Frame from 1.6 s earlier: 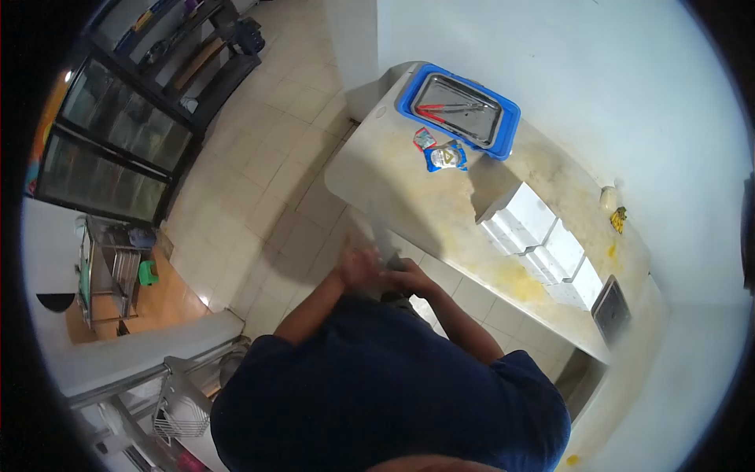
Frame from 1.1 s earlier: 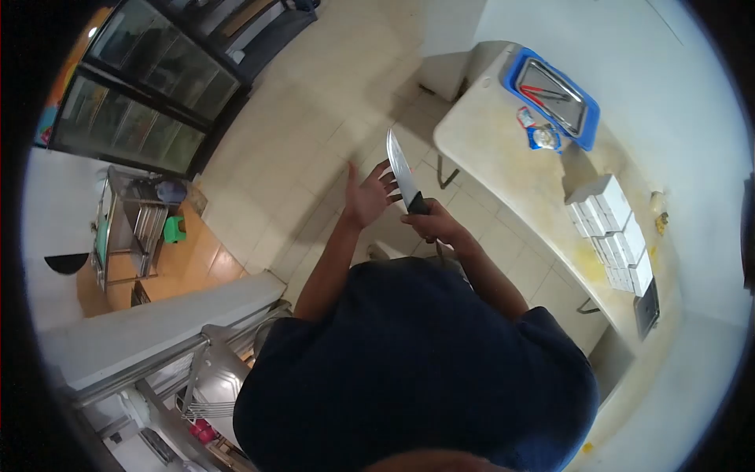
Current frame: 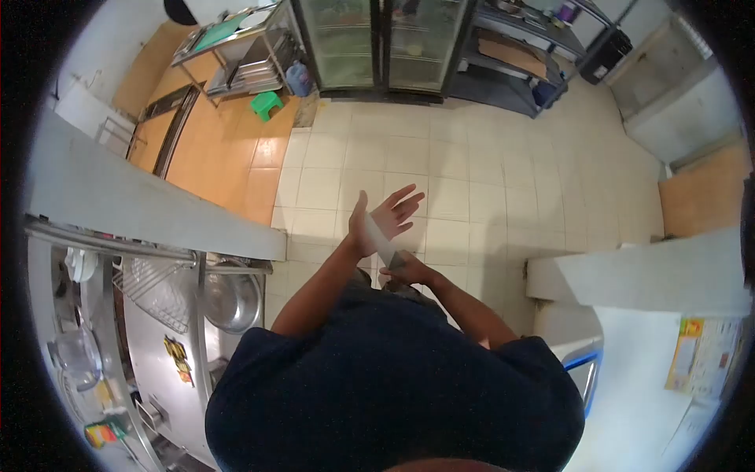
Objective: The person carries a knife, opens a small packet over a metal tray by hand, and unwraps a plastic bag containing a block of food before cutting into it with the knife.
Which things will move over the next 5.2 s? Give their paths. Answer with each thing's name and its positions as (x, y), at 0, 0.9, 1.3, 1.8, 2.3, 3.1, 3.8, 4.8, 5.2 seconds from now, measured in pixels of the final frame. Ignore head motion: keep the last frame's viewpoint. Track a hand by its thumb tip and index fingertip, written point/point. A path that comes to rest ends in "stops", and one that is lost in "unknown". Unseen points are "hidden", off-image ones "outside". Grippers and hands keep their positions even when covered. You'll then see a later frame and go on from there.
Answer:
black-handled kitchen knife: (386, 249) (317, 169) (294, 166) (288, 117) (291, 90) (273, 82) (266, 130) (350, 185) (341, 199)
left hand: (360, 189)/(413, 188) (259, 104)/(302, 96) (228, 120)/(253, 116) (227, 93)/(247, 84) (236, 77)/(254, 67) (221, 67)/(239, 55) (221, 111)/(235, 103) (303, 137)/(316, 145) (284, 157)/(301, 158)
right hand: (381, 273)/(392, 274) (326, 181)/(336, 182) (303, 172)/(313, 171) (301, 115)/(305, 117) (304, 89)/(310, 88) (281, 85)/(288, 87) (279, 129)/(284, 135) (369, 190)/(375, 197) (360, 204)/(366, 211)

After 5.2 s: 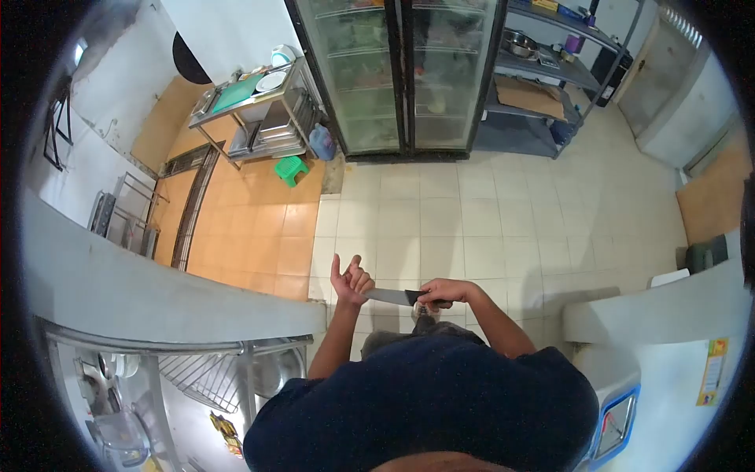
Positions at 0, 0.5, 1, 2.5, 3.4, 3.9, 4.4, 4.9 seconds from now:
black-handled kitchen knife: (399, 296) (366, 374) (366, 408) (370, 416) (436, 448) (420, 430) (372, 386) (336, 357)
left hand: (334, 255)/(355, 260) (297, 336)/(317, 345) (301, 369)/(321, 385) (344, 375)/(348, 394) (453, 419)/(451, 432) (412, 391)/(419, 406) (319, 337)/(339, 352) (273, 317)/(288, 327)
right hand: (420, 301)/(425, 306) (384, 382)/(387, 383) (380, 425)/(391, 422) (375, 432)/(385, 429) (431, 461)/(437, 462) (420, 445)/(430, 444) (380, 402)/(391, 397) (352, 371)/(365, 370)

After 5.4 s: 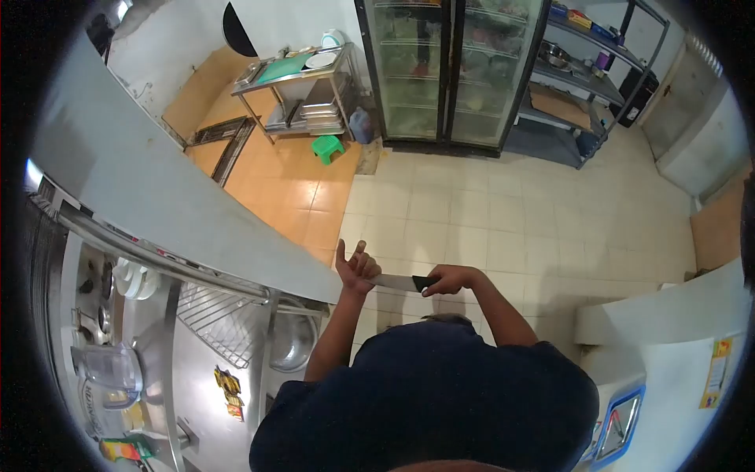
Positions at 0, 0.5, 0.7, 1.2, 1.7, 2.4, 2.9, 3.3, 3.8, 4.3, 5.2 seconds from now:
black-handled kitchen knife: (406, 283) (460, 247) (465, 243) (474, 241) (429, 307) (380, 324) (373, 313) (383, 273) (381, 217) (351, 195) (314, 135)
left hand: (339, 242)/(363, 244) (388, 219)/(419, 192) (393, 209)/(428, 182) (404, 231)/(421, 211) (368, 282)/(390, 265) (323, 297)/(344, 302) (321, 278)/(338, 286) (338, 234)/(352, 238) (326, 205)/(342, 198) (300, 193)/(312, 179) (274, 133)/(284, 121)
right hand: (424, 296)/(435, 295) (488, 259)/(486, 256) (493, 254)/(491, 252) (502, 238)/(494, 235) (452, 316)/(459, 313) (401, 334)/(411, 329) (393, 325)/(401, 322) (400, 286)/(408, 286) (403, 218)/(411, 212) (371, 194)/(378, 188) (332, 130)/(337, 129)

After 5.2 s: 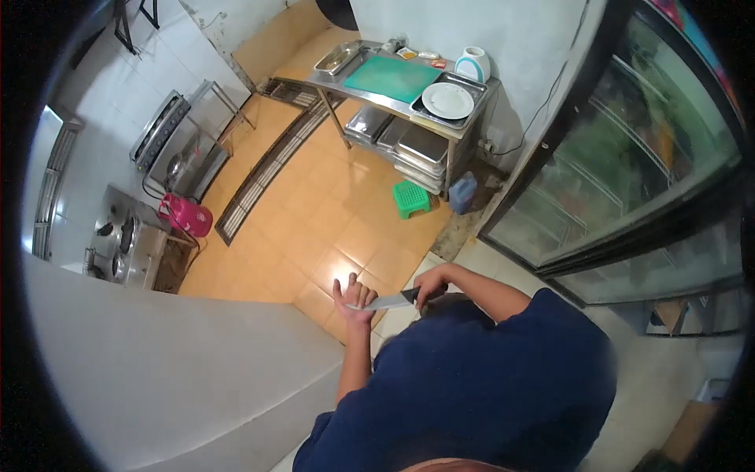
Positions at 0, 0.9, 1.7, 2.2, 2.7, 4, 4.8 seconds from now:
black-handled kitchen knife: (393, 301) (354, 190) (355, 162) (357, 165) (358, 162) (356, 164) (353, 169)
left hand: (334, 280)/(352, 276) (314, 160)/(326, 154) (326, 128)/(337, 123) (327, 130)/(338, 126) (329, 131)/(339, 126) (327, 134)/(336, 130) (323, 138)/(333, 135)
right hand: (419, 309)/(427, 305) (368, 199)/(379, 199) (365, 173)/(378, 172) (367, 176)/(377, 178) (369, 172)/(377, 174) (367, 175)/(375, 177) (364, 179)/(374, 181)

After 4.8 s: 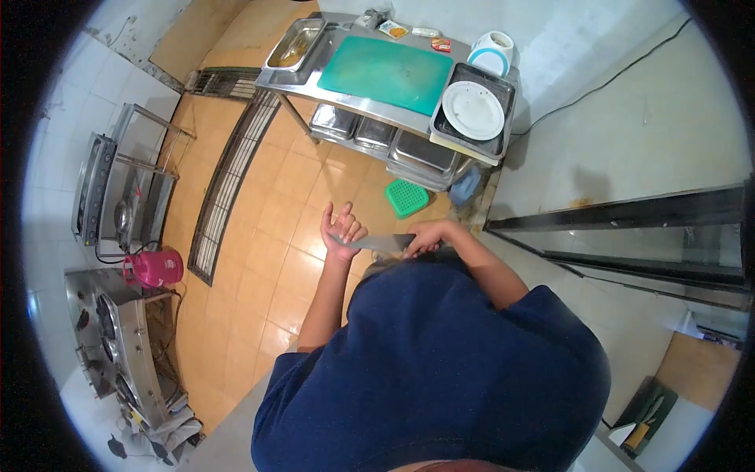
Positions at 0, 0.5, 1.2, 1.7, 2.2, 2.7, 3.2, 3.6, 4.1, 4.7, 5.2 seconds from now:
black-handled kitchen knife: (383, 243) (385, 244) (382, 246) (372, 248) (351, 256) (339, 240) (333, 159) (379, 89) (389, 70) (388, 65) (385, 61)
left hand: (328, 205)/(349, 206) (330, 206)/(350, 207) (325, 209)/(344, 210) (316, 211)/(334, 212) (295, 225)/(311, 223) (285, 215)/(300, 211) (284, 133)/(301, 126) (323, 96)/(332, 99) (350, 94)/(347, 77) (358, 106)/(348, 79) (356, 105)/(348, 79)
right hand: (405, 259)/(417, 258) (408, 261)/(419, 258) (404, 261)/(417, 259) (396, 260)/(407, 259) (377, 266)/(388, 264) (367, 252)/(378, 248) (358, 176)/(371, 175) (389, 111)/(395, 120) (394, 93)/(404, 99) (386, 90)/(397, 95) (387, 85)/(398, 93)

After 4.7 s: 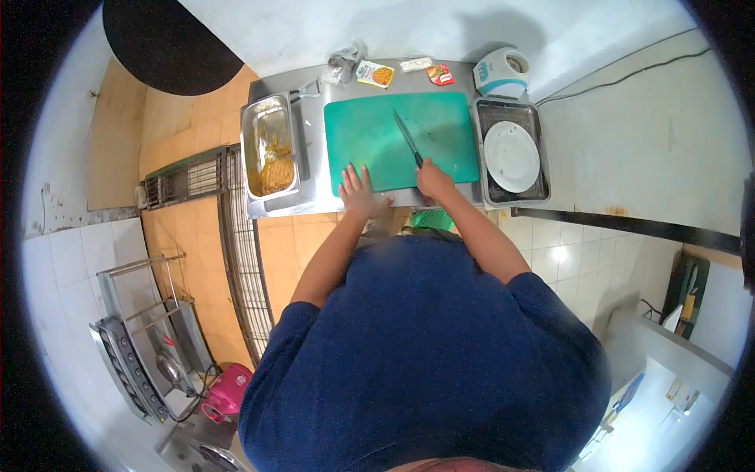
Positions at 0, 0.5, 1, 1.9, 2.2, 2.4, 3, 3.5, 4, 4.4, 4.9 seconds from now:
black-handled kitchen knife: (412, 144) (417, 151) (404, 129) (403, 111) (410, 121) (419, 126) (421, 118) stops
right hand: (417, 171)/(428, 168) (425, 174)/(435, 173) (407, 154)/(419, 152) (402, 136)/(413, 136) (423, 143)/(430, 133) (437, 146)/(444, 135) (428, 139)/(444, 126) (432, 142)/(443, 131) (430, 143)/(439, 132) (432, 139)/(441, 129) (434, 139)/(441, 127)

